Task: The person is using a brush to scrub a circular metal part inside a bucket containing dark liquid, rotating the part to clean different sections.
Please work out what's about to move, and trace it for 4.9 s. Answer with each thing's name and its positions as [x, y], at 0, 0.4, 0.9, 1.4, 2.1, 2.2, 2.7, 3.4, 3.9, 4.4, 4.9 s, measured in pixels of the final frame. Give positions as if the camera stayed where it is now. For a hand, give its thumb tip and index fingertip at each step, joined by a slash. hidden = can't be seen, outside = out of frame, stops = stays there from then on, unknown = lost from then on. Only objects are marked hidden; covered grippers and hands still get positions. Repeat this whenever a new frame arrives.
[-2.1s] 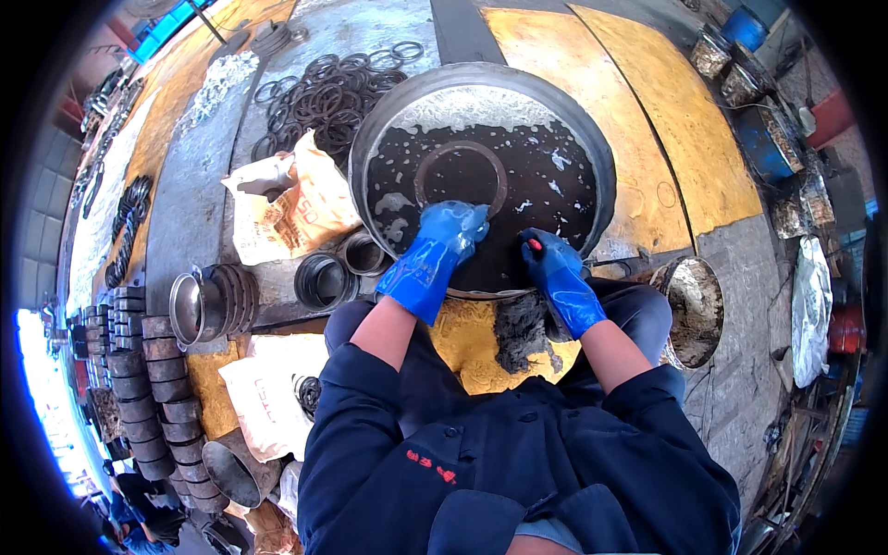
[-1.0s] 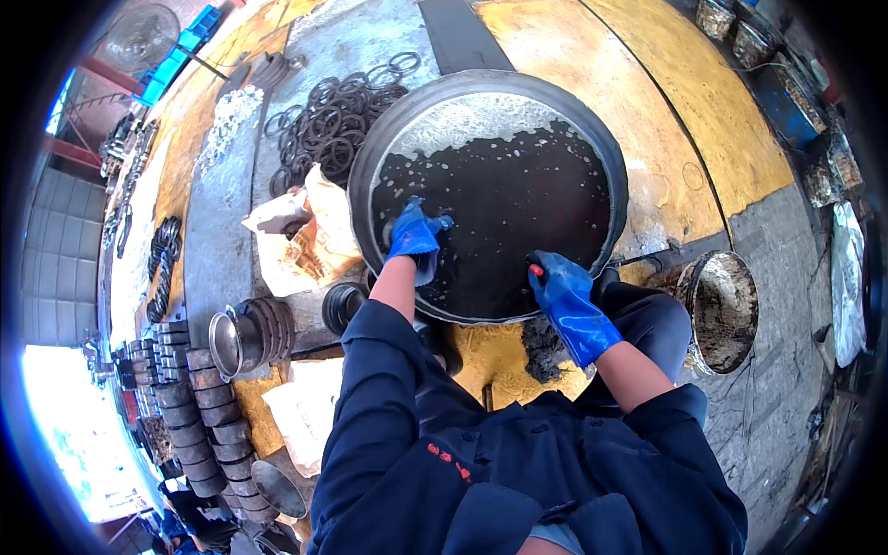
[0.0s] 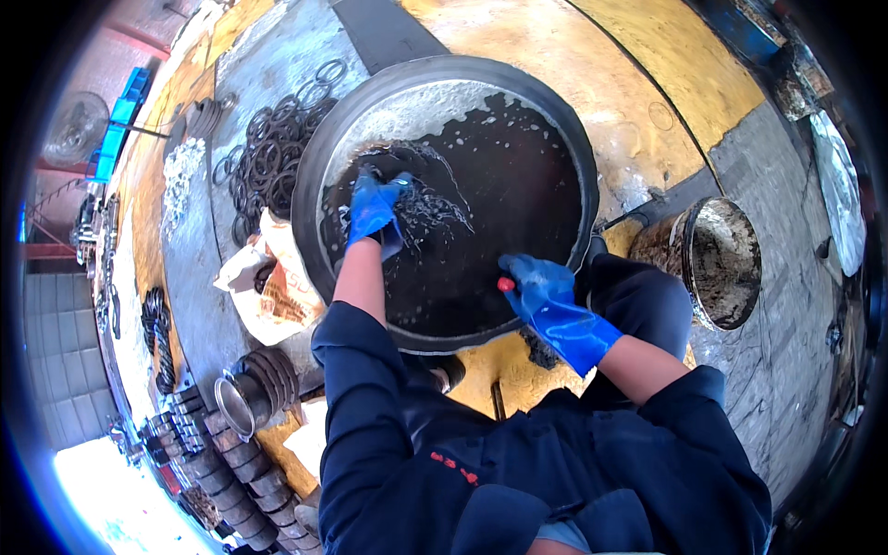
brush with red-tipped black handle: [506, 282] [497, 306] [487, 287] [569, 164] [614, 138] [611, 139] [586, 130] [561, 139] [555, 153] [543, 159] [545, 155]
left hand: [407, 176]/[387, 167] [405, 159]/[402, 158] [446, 157]/[434, 152] [474, 122]/[459, 121] [501, 154]/[492, 153] [502, 164]/[502, 161] [456, 217]/[453, 186] [398, 280]/[394, 251] [406, 158]/[402, 140] [386, 192]/[380, 185] [406, 177]/[403, 177]
right hand: [509, 283]/[506, 262] [507, 307]/[498, 273] [496, 292]/[493, 269] [555, 163]/[550, 155] [608, 133]/[599, 132] [607, 131]/[599, 131] [579, 131]/[574, 125] [556, 133]/[550, 135] [552, 151]/[544, 147] [537, 153]/[528, 147] [537, 149]/[527, 146]

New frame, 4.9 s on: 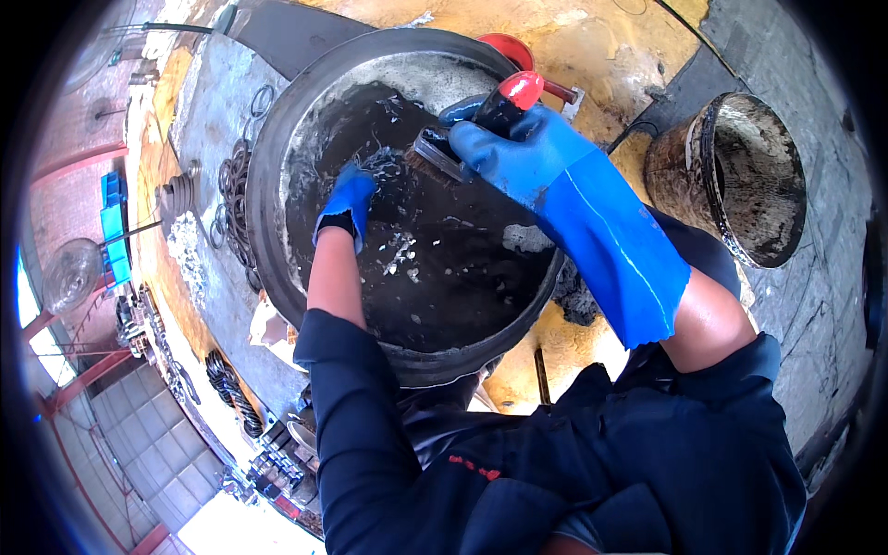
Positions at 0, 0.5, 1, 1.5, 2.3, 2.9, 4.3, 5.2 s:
brush with red-tipped black handle: [475, 129] [479, 112] [448, 151] [439, 177] [459, 179] [393, 215] [396, 225] [402, 278]
flat metal ring: hidden hidden [462, 269] [439, 271] [389, 277] [390, 277] [384, 251] [369, 280]
left hand: [372, 177]/[372, 176] [397, 241]/[399, 220] [405, 280]/[409, 256] [417, 291]/[415, 276] [364, 292]/[368, 276] [383, 295]/[380, 275] [389, 283]/[384, 261] [348, 294]/[370, 283]
right hand: [456, 130]/[452, 123] [459, 119]/[452, 115] [424, 174]/[429, 163] [441, 199]/[444, 184] [450, 176]/[445, 170] [373, 221]/[379, 213] [393, 233]/[380, 237] [412, 303]/[403, 286]

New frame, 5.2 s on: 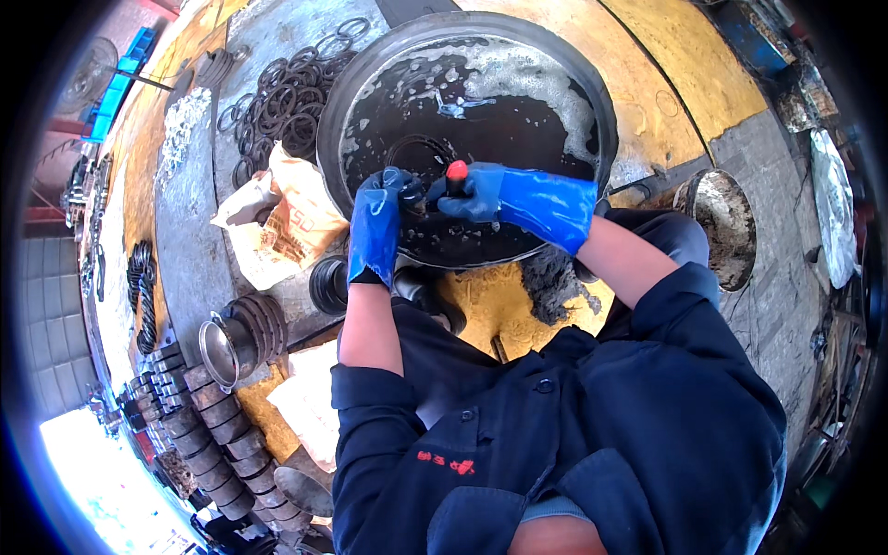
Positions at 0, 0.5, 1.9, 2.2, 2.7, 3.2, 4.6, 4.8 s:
brush with red-tipped black handle: [447, 186] [481, 146] [464, 128] [474, 161] [435, 151] [477, 160] [452, 174] [482, 156]
left hand: [397, 173]/[415, 179] [381, 171]/[397, 174] [398, 169]/[411, 175] [391, 169]/[401, 173] [400, 175]/[411, 181] [396, 169]/[402, 170] stops
right hand: [447, 209]/[438, 197] [468, 156]/[472, 149] [454, 137]/[451, 127] [462, 168]/[465, 166] [437, 155]/[423, 142] [468, 157]/[476, 159] [447, 175]/[449, 163] [473, 159]/[473, 150]

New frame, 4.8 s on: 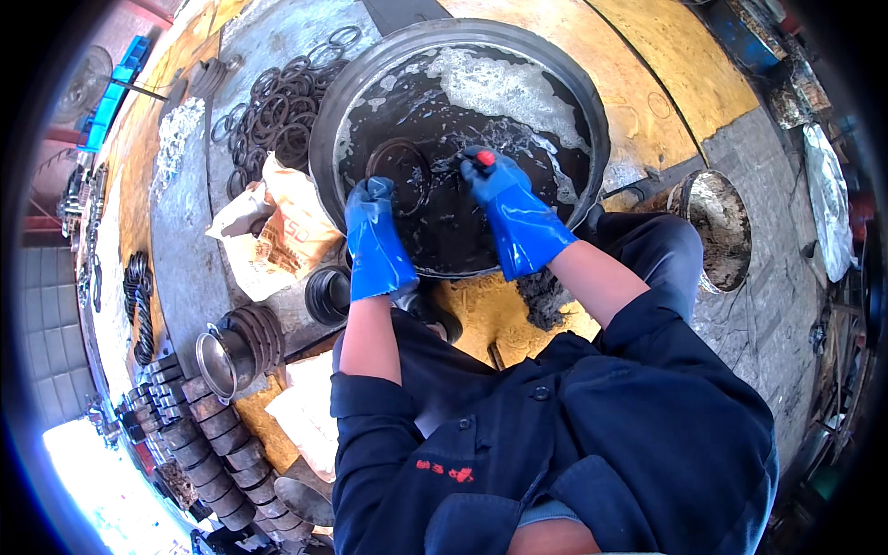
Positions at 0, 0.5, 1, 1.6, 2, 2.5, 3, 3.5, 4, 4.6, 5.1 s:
brush with red-tipped black handle: [472, 165] [449, 180] [480, 152] [459, 186] [457, 171] [444, 181] [487, 139] [452, 183] [455, 160] [486, 156] [440, 192]
flat metal ring: [397, 176] [394, 168] [403, 185] [388, 176] [392, 173] [405, 181] [437, 192] [425, 184] [414, 192] [420, 190] [417, 214]
left hand: [397, 191]/[391, 182] [377, 191]/[391, 186] [378, 186]/[393, 185] [368, 182]/[377, 181] [369, 185]/[382, 180] [389, 185]/[400, 184] [422, 197]/[429, 179] [411, 188]/[420, 183] [398, 195]/[405, 191] [399, 192]/[407, 180] [394, 218]/[395, 194]
right hand: [463, 168]/[463, 159] [435, 192]/[433, 180] [466, 152]/[468, 150] [451, 188]/[454, 199] [446, 177]/[443, 179] [447, 181]/[439, 162] [475, 138]/[473, 143] [435, 193]/[438, 195] [439, 161]/[431, 158] [468, 150]/[465, 158] [438, 184]/[428, 198]

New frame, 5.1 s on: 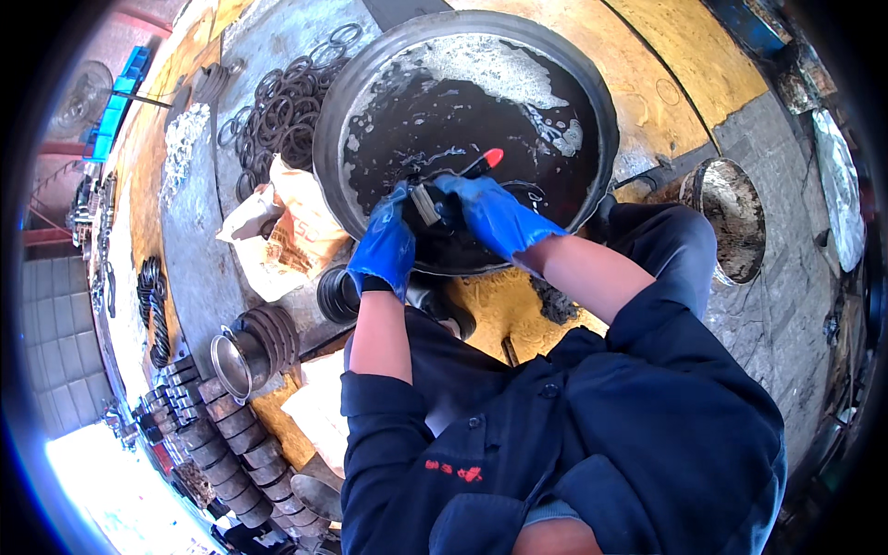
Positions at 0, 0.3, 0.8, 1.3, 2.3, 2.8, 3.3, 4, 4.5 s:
brush with red-tipped black handle: [452, 186] [470, 190] [438, 184] [466, 183] [496, 167] [485, 167] [483, 151] [465, 172] [474, 144]
flat metal ring: [430, 208] [416, 181] [423, 191] [426, 178] [402, 158] [443, 169] [433, 181] [440, 161] [428, 172]
left hand: [407, 212]/[408, 188] [395, 178]/[406, 173] [400, 176]/[416, 178] [409, 169]/[419, 169] [361, 167]/[375, 156] [431, 168]/[405, 140] [412, 183]/[406, 179] [417, 173]/[409, 167] [410, 184]/[400, 176]
right hand: [451, 177]/[440, 192] [457, 201]/[455, 199] [443, 176]/[427, 157] [450, 188]/[451, 194] [479, 164]/[479, 169] [479, 173]/[481, 159] [476, 158]/[473, 153] [460, 164]/[450, 165] [470, 139]/[462, 137]

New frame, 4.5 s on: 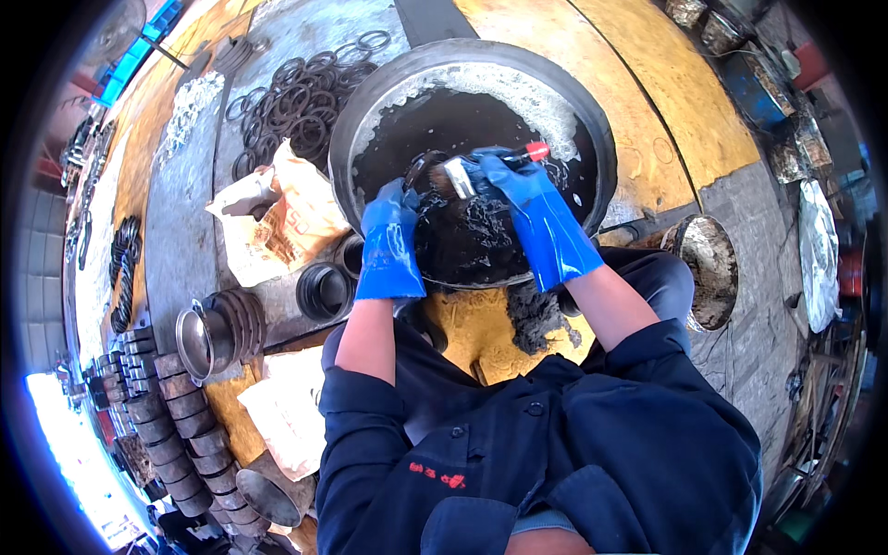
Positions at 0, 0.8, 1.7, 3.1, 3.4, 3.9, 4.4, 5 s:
brush with red-tipped black handle: [483, 166] [524, 178] [560, 179] [540, 207] [542, 207] [539, 202] [454, 189] [498, 174]
flat metal ring: [431, 186] [445, 153] [433, 159] hidden hidden hidden hidden hidden
flat metal ring: hidden hidden hidden hidden hidden [497, 239] [431, 226] [435, 200]
left hand: [412, 194]/[403, 185] [415, 174]/[421, 167] [404, 175]/[417, 168] [479, 209]/[477, 200] [493, 212]/[489, 209] [489, 225]/[485, 220] [433, 213]/[435, 200] [424, 199]/[428, 198]
right hand: [480, 161]/[472, 159] [526, 162]/[522, 165] [551, 177]/[548, 168] [539, 208]/[540, 195] [539, 207]/[542, 193] [542, 203]/[548, 189] [451, 185]/[443, 179] [486, 167]/[479, 173]

